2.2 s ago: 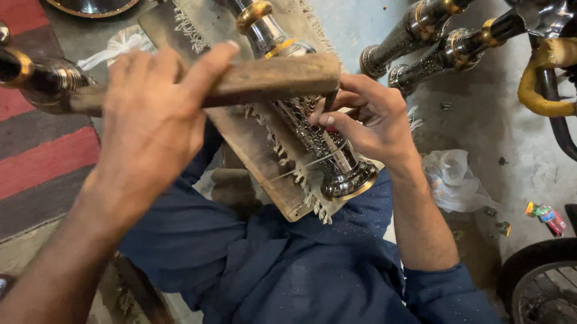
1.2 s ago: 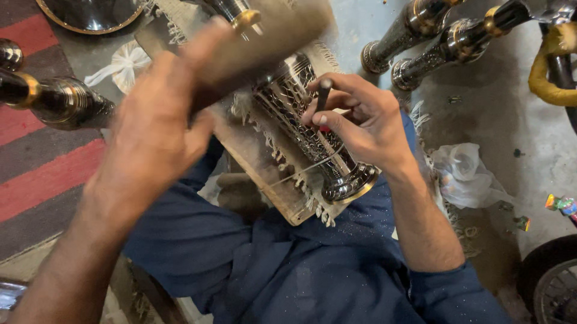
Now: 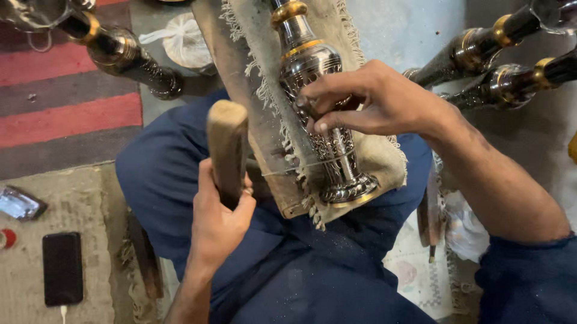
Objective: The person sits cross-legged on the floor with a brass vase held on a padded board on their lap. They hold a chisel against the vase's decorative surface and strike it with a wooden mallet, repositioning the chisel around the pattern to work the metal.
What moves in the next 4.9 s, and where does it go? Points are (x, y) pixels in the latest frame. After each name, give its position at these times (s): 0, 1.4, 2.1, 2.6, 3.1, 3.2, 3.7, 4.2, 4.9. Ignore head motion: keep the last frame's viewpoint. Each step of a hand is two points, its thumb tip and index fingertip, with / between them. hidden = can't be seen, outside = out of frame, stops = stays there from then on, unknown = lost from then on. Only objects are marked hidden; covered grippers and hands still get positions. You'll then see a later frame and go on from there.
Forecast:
wooden mallet stick: (228, 157) (229, 129) (192, 118) (233, 130) (215, 118) (232, 133) (177, 168) (218, 142) (224, 101)
small metal chisel: (310, 110) (307, 115) (304, 119) (309, 120) (306, 114) (307, 119) (336, 98) (309, 100) (306, 103)
left hand: (249, 189)/(234, 164) (217, 155)/(211, 100) (218, 150)/(203, 97) (223, 152)/(218, 99) (229, 153)/(205, 107) (224, 158)/(208, 111) (245, 190)/(213, 146) (236, 171)/(218, 147) (220, 142)/(210, 82)
right hand: (324, 125)/(301, 94) (314, 131)/(295, 106) (320, 135)/(294, 108) (321, 133)/(300, 108) (318, 126)/(297, 98) (317, 131)/(295, 107) (340, 106)/(332, 82) (318, 118)/(301, 81) (317, 120)/(298, 87)

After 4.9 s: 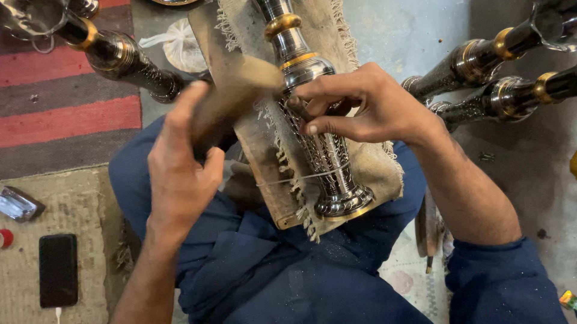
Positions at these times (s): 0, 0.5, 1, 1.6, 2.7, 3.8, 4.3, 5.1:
wooden mallet stick: (221, 108) (235, 119) (221, 115) (230, 117) (236, 129) (231, 126) (241, 120) (236, 118)
small metal chisel: (303, 112) (308, 119) (303, 117) (306, 117) (301, 116) (313, 102) (313, 102) (315, 109)
left hand: (217, 148)/(207, 89) (215, 143)/(204, 88) (214, 139)/(196, 87) (215, 146)/(203, 95) (216, 152)/(204, 106) (236, 166)/(211, 116) (229, 151)/(212, 90) (221, 141)/(205, 87)
right hand: (314, 128)/(296, 95) (312, 133)/(305, 116) (316, 133)/(294, 101) (318, 133)/(296, 102) (312, 130)/(293, 99) (321, 120)/(309, 81) (323, 121)/(309, 83) (324, 122)/(305, 89)

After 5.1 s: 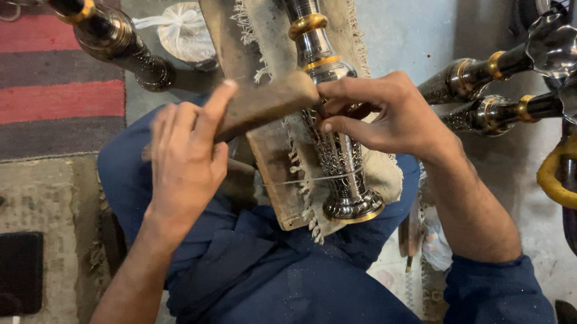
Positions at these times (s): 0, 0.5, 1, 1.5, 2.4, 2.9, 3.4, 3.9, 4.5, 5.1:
wooden mallet stick: (239, 114) (229, 105) (227, 100) (242, 132) (223, 157) (226, 136) (234, 145) (221, 123) (219, 118) (241, 122)
small metal chisel: (322, 112) (320, 111) (320, 101) (310, 108) (317, 110) (314, 108) stops
left hand: (220, 137)/(212, 79) (218, 134)/(208, 81) (229, 145)/(212, 91) (231, 159)/(219, 111) (263, 191)/(242, 154) (245, 172)/(211, 122) (236, 175)/(217, 127) (235, 160)/(216, 105) (229, 151)/(204, 102) (231, 148)/(202, 100)
right hand: (328, 125)/(314, 90) (329, 124)/(313, 90) (329, 121)/(314, 82) (320, 125)/(303, 91) (329, 129)/(312, 96) (325, 126)/(308, 92) stops

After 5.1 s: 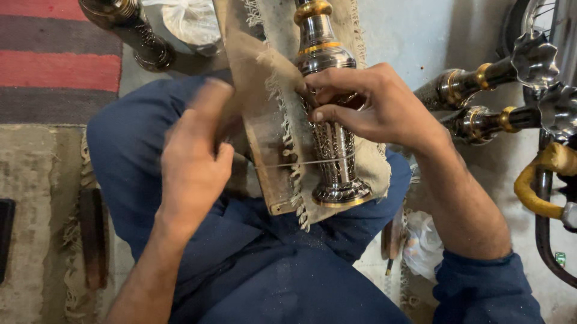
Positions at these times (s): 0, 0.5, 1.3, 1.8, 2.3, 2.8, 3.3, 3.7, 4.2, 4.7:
wooden mallet stick: (239, 95) (221, 101) (132, 171) (137, 155) (241, 180) (237, 156) stops
small metal chisel: (309, 98) (306, 101) (334, 101) (377, 128) (388, 175) (401, 230) (371, 181) (371, 196) (344, 201) (365, 160)
engraved brass vase with gold bands: (326, 67) (326, 67) (326, 67) (326, 67) (326, 67) (326, 67) (320, 89) (325, 83) (315, 99) (324, 90)
left hand: (224, 132)/(201, 79) (217, 141)/(210, 85) (147, 188)/(128, 155) (155, 176)/(141, 157) (231, 195)/(233, 181) (291, 9)/outside outside outside outside outside
right hand: (319, 116)/(306, 81) (315, 115)/(301, 82) (325, 145)/(341, 106) (369, 114)/(370, 123) (438, 217)/(449, 213) (416, 184)/(404, 198) (358, 164)/(353, 181) (357, 178)/(358, 183) (336, 196)/(330, 190) (355, 164)/(354, 147)

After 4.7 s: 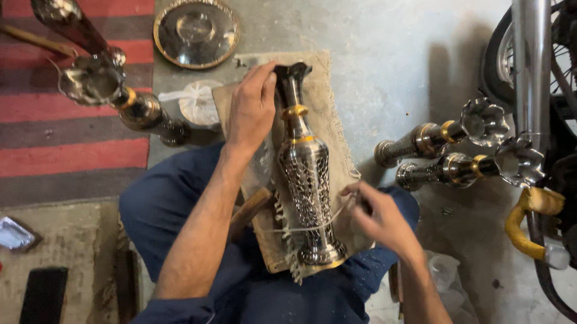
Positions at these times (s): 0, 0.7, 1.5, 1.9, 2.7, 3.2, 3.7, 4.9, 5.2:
wooden mallet stick: (245, 214) (226, 215) (224, 169) (227, 162) (199, 151) (233, 138) (228, 137) (231, 110) (224, 136)
small metal chisel: (362, 203) (329, 125) (304, 133) (307, 131) (316, 127) (310, 132) (309, 132) (301, 137) (302, 138)
left hand: (274, 71)/(276, 55) (233, 237)/(220, 218) (246, 196)/(238, 177) (232, 187)/(222, 151) (238, 178)/(220, 141) (222, 171)/(219, 123) (217, 155)/(232, 102) (215, 157)/(224, 102) (204, 164)/(218, 115)
right hand: (354, 207)/(351, 192) (328, 138)/(322, 118) (307, 148)/(299, 119) (309, 145)/(302, 120) (315, 140)/(309, 115) (310, 146)/(307, 114) (309, 148)/(309, 116) (302, 152)/(297, 124) (301, 153)/(296, 126)

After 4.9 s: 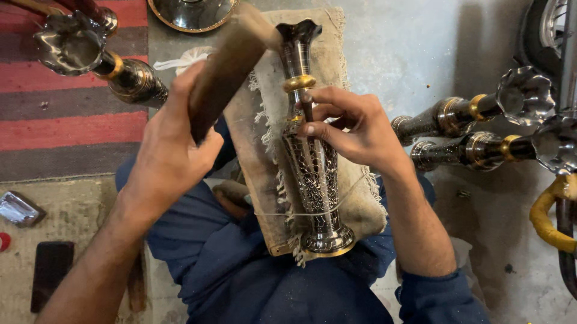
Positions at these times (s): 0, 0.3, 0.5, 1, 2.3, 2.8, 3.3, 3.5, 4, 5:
wooden mallet stick: (221, 81) (219, 112) (210, 125) (200, 88) (220, 94) (218, 113) (209, 117) (227, 123) (163, 153) (262, 66)
small metal chisel: (308, 112) (310, 113) (315, 114) (310, 119) (300, 122) (300, 126) (300, 123) (298, 132) (339, 103) (329, 116)
left hand: (215, 133)/(221, 72) (204, 140)/(217, 86) (244, 154)/(227, 112) (216, 133)/(192, 66) (209, 132)/(202, 71) (201, 133)/(204, 77) (238, 152)/(224, 105) (206, 140)/(203, 103) (228, 169)/(210, 131) (212, 75)/(266, 31)
right hand: (309, 129)/(304, 98) (309, 130)/(303, 100) (316, 134)/(307, 101) (311, 137)/(306, 103) (304, 137)/(296, 107) (302, 139)/(295, 109) (303, 141)/(296, 110) (300, 145)/(292, 119) (330, 117)/(334, 84) (318, 129)/(334, 102)

